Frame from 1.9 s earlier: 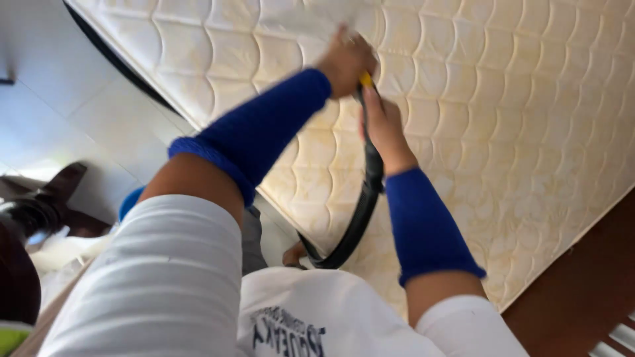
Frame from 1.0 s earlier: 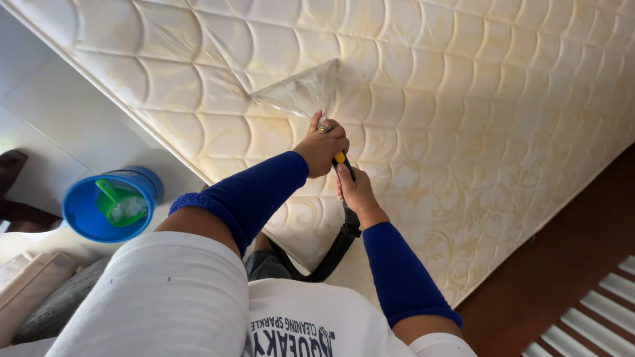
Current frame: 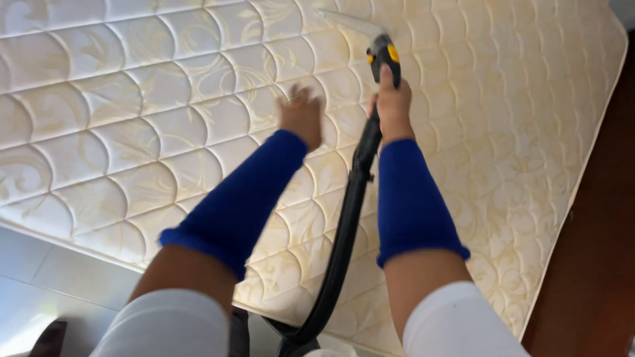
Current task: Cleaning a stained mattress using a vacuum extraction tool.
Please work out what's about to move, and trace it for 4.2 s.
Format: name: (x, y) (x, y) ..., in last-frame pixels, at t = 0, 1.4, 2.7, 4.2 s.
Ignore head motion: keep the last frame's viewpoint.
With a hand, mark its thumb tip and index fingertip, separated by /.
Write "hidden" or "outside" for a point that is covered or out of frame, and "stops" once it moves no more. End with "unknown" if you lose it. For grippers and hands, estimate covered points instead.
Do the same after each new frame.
vacuum extraction tool with clear nozzle and black hose: (385, 58) (437, 137) (367, 335) (190, 191)
left hand: (317, 132)/(321, 101) (334, 217)/(354, 179) (356, 326)/(366, 321) (182, 181)/(206, 167)
right hand: (386, 71)/(379, 88) (434, 158)/(424, 177) outside (191, 222)/(196, 240)

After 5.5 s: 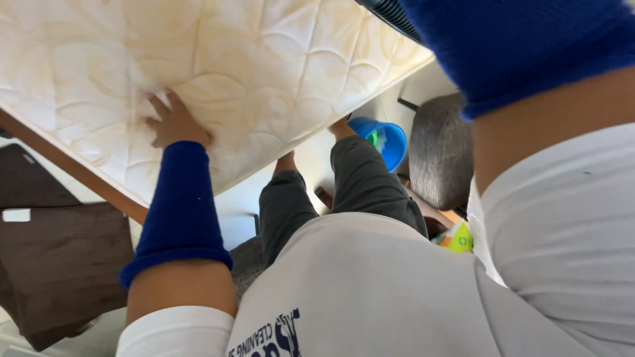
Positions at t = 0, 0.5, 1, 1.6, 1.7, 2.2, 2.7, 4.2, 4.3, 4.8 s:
vacuum extraction tool with clear nozzle and black hose: hidden hidden outside outside outside (341, 105) outside (188, 176) (209, 182) (121, 170)
left hand: (212, 134)/(166, 87) (213, 144)/(164, 93) (191, 136)/(162, 98) (191, 140)/(163, 102) (191, 142)/(159, 102) (246, 142)/(220, 92) outside (184, 178)/(190, 174) (203, 185)/(210, 179) (202, 207)/(129, 197)

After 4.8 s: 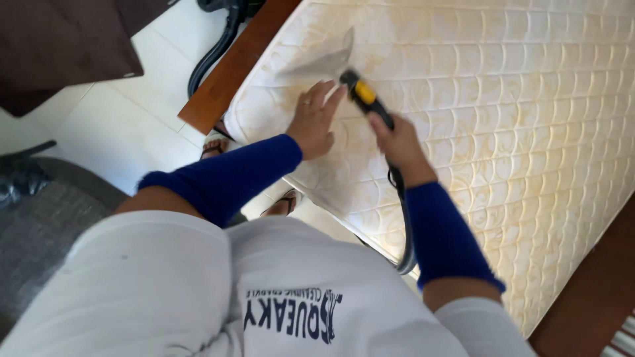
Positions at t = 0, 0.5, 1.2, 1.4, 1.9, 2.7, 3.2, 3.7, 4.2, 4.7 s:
vacuum extraction tool with clear nozzle and black hose: (361, 92) (313, 35) (345, 25) (327, 35) (296, 87) (325, 106) outside outside (409, 36) (312, 118)
left hand: (329, 137)/(342, 96) (244, 181)/(228, 147) (213, 176)/(193, 148) (211, 174)/(192, 146) (206, 182)/(186, 155) (280, 165)/(267, 140) (266, 131)/(264, 111) (269, 116)/(266, 101) (272, 118)/(269, 104) (313, 120)/(316, 118)
right hand: (370, 116)/(375, 129) (320, 38)/(341, 63) (357, 28)/(373, 55) (339, 39)/(356, 63) (309, 93)/(327, 112) (341, 120)/(353, 131) (375, 18)/(385, 38) (419, 1)/(428, 21) (418, 51)/(418, 74) (323, 139)/(328, 140)

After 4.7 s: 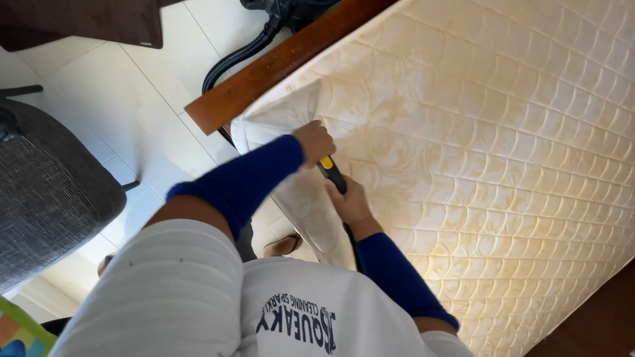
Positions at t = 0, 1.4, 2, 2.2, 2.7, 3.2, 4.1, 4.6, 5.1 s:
vacuum extraction tool with clear nozzle and black hose: (323, 159) (319, 189) (341, 251) (358, 274) (394, 327) (419, 348) (342, 294) (329, 320) (279, 236)
left hand: (323, 160)/(327, 159) (310, 184)/(315, 185) (339, 246)/(343, 247) (355, 271)/(359, 271) (394, 322)/(396, 321) (419, 340)/(419, 337) (337, 289)/(340, 294) (324, 311)/(328, 317) (275, 225)/(287, 233)
right hand: (330, 186)/(334, 186) (333, 214)/(328, 229) (349, 267)/(346, 273) (364, 289)/(361, 293) (400, 342)/(396, 340) outside (339, 312)/(323, 319) (323, 342)/(312, 344) (280, 264)/(274, 268)

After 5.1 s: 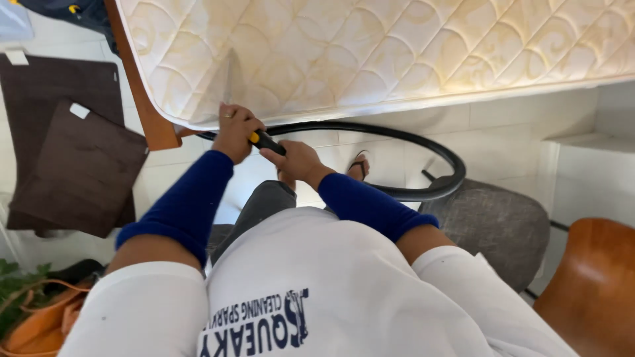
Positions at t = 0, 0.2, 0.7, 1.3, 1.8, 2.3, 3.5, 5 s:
vacuum extraction tool with clear nozzle and black hose: (253, 137) (278, 147) (291, 151) (337, 117) (453, 90) (519, 3) (473, 61) outside
left hand: (252, 136)/(264, 129) (281, 150)/(288, 140) (286, 157)/(299, 139) (325, 122)/(343, 109) (441, 101)/(461, 82) (475, 71)/(491, 20) (286, 71)/(272, 40) outside
right hand: (263, 152)/(282, 159) (289, 160)/(304, 165) (300, 167)/(319, 167) (351, 132)/(368, 131) (471, 103)/(477, 100) (543, 19)/(535, 52) (490, 81)/(470, 108) outside

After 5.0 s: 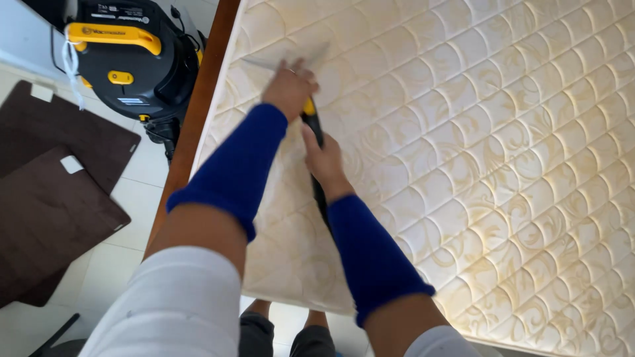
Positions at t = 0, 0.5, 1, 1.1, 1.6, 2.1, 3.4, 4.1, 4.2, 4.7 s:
vacuum extraction tool with clear nozzle and black hose: (308, 103) (307, 157) (318, 215) (323, 231) (353, 193) (319, 129) (340, 248) (292, 183) (273, 161) (316, 214)
left hand: (307, 102)/(313, 96) (305, 149)/(311, 143) (315, 209)/(322, 198) (320, 226)/(327, 214) (318, 273)/(331, 234) outside/(176, 350) (299, 346)/(305, 310) outside/(258, 329) outside/(231, 333) outside/(269, 339)
right hand: (306, 133)/(307, 152) (302, 180)/(304, 197) (314, 241)/(317, 255) (320, 259)/(322, 272) (359, 221)/(357, 246) (330, 131)/(336, 166) (350, 267)/(355, 288) (306, 196)/(319, 220) (283, 171)/(297, 198) (328, 234)/(339, 253)

